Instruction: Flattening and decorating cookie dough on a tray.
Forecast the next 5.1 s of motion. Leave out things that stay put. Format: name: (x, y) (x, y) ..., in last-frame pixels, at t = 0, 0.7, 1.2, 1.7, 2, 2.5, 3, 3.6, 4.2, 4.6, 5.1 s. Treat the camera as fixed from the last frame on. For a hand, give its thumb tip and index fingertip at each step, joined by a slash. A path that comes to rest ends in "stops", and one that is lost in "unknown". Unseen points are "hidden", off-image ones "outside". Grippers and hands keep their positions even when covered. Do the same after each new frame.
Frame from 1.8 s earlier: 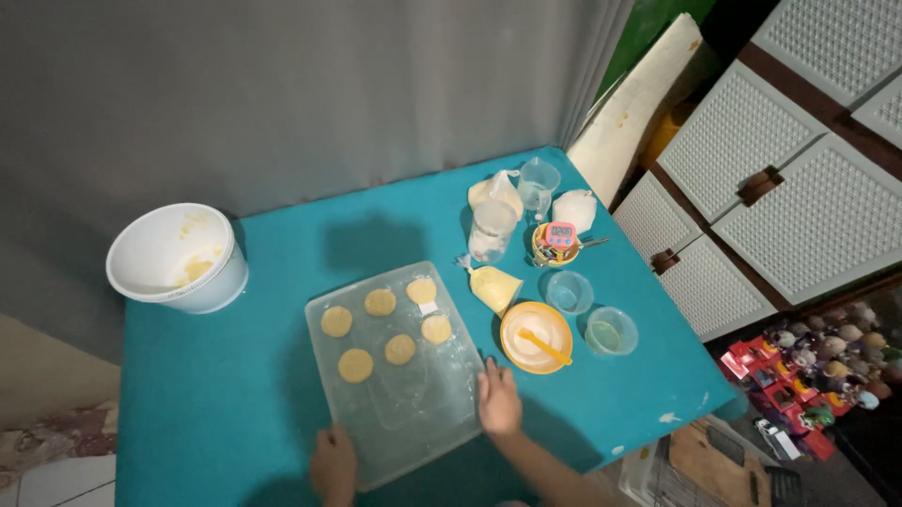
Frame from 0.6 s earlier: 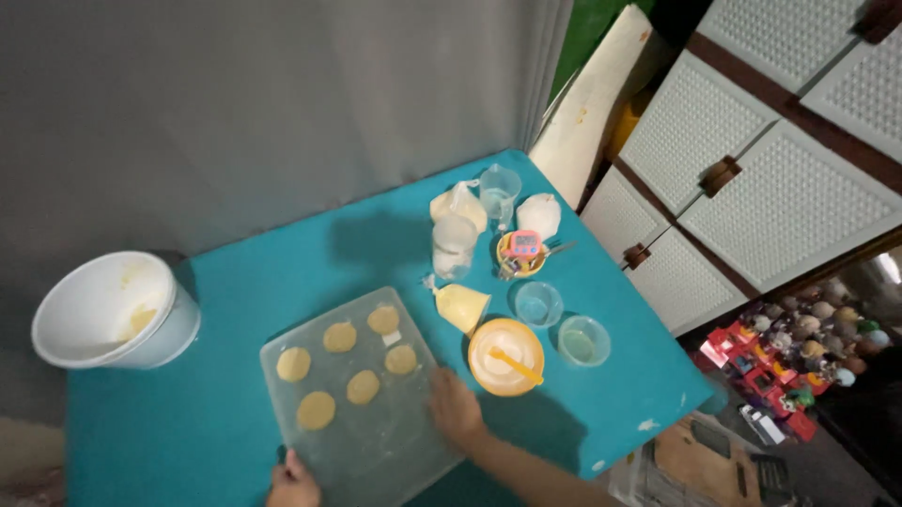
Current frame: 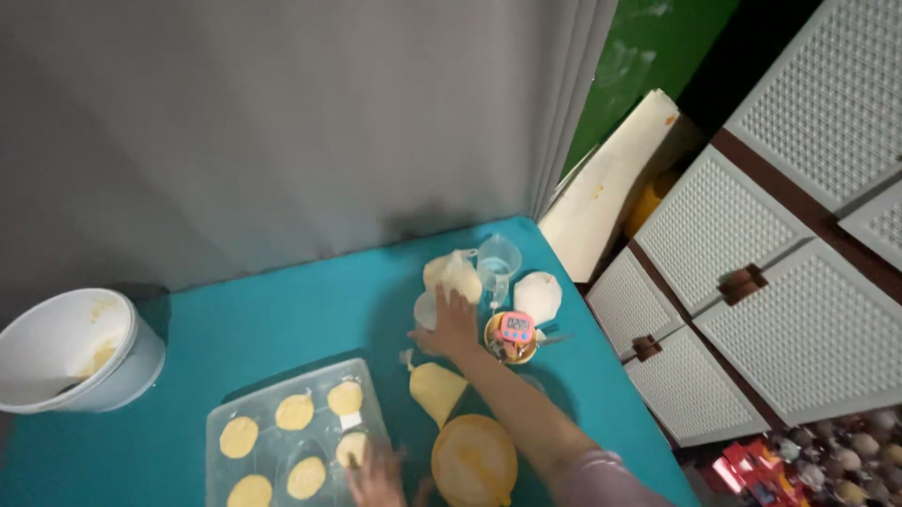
metal mixer dough hooks: (521, 346) (521, 346) (521, 346) (521, 346) (525, 347) (518, 348) (522, 352) (532, 364) (519, 361) (521, 350) (515, 343)
left hand: (427, 477)/(392, 446) (429, 461)/(413, 466) (428, 459)/(419, 469) (455, 444)/(448, 445) (497, 412)/(491, 409) (542, 388)/(545, 390) (538, 343)/(554, 355) (554, 356)/(557, 358) (540, 368)/(530, 370) (535, 360)/(525, 361) (532, 351)/(522, 351)
right hand: (414, 335)/(440, 282) (487, 290)/(491, 277) (498, 304)/(498, 300) (530, 321)/(528, 316) (557, 356)/(551, 332) (556, 365)/(557, 345) (557, 363)/(555, 365) (547, 354)/(523, 337) (531, 353)/(527, 348) (529, 353)/(529, 341) (529, 350)/(529, 334)

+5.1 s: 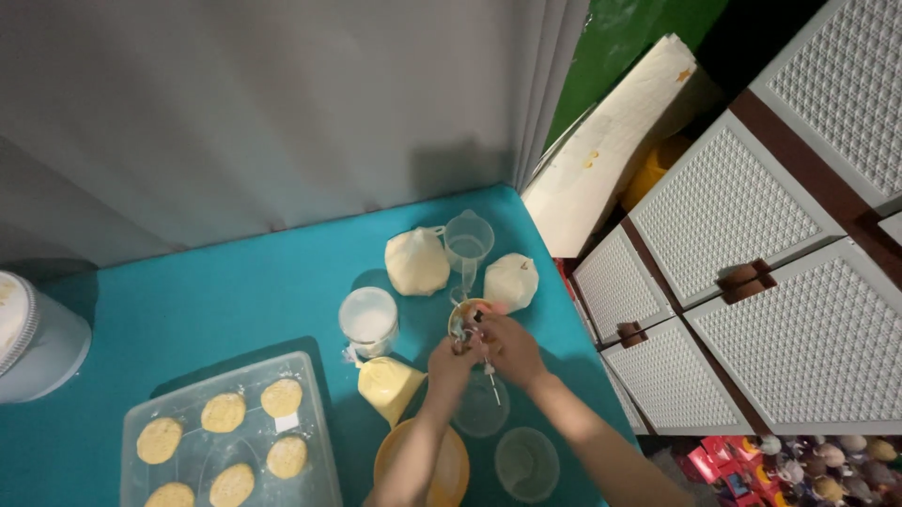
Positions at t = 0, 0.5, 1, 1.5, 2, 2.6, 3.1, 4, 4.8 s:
metal mixer dough hooks: (467, 335) (440, 331) (459, 366) (475, 362) (485, 363) (486, 371) (477, 358) (480, 359) (497, 365)
bunch of colorful measuring spoons: (474, 330) (486, 321) (470, 322) (491, 302) (472, 343) (464, 344) (480, 339) (471, 335) (481, 332)
left hand: (483, 345)/(473, 345) (456, 343)/(448, 343) (467, 354)/(470, 366) (481, 352)/(488, 357) (490, 345)/(497, 347) (488, 362)/(500, 356) (494, 361)/(472, 334) (492, 357)/(483, 345) (505, 348)/(504, 344)
right hand: (479, 345)/(481, 327) (496, 308)/(499, 299) (485, 336)/(481, 325) (514, 318)/(510, 306) (497, 313)/(497, 315) (471, 318)/(494, 312) (501, 294)/(501, 301) (471, 314)/(476, 312) (500, 291)/(494, 286)

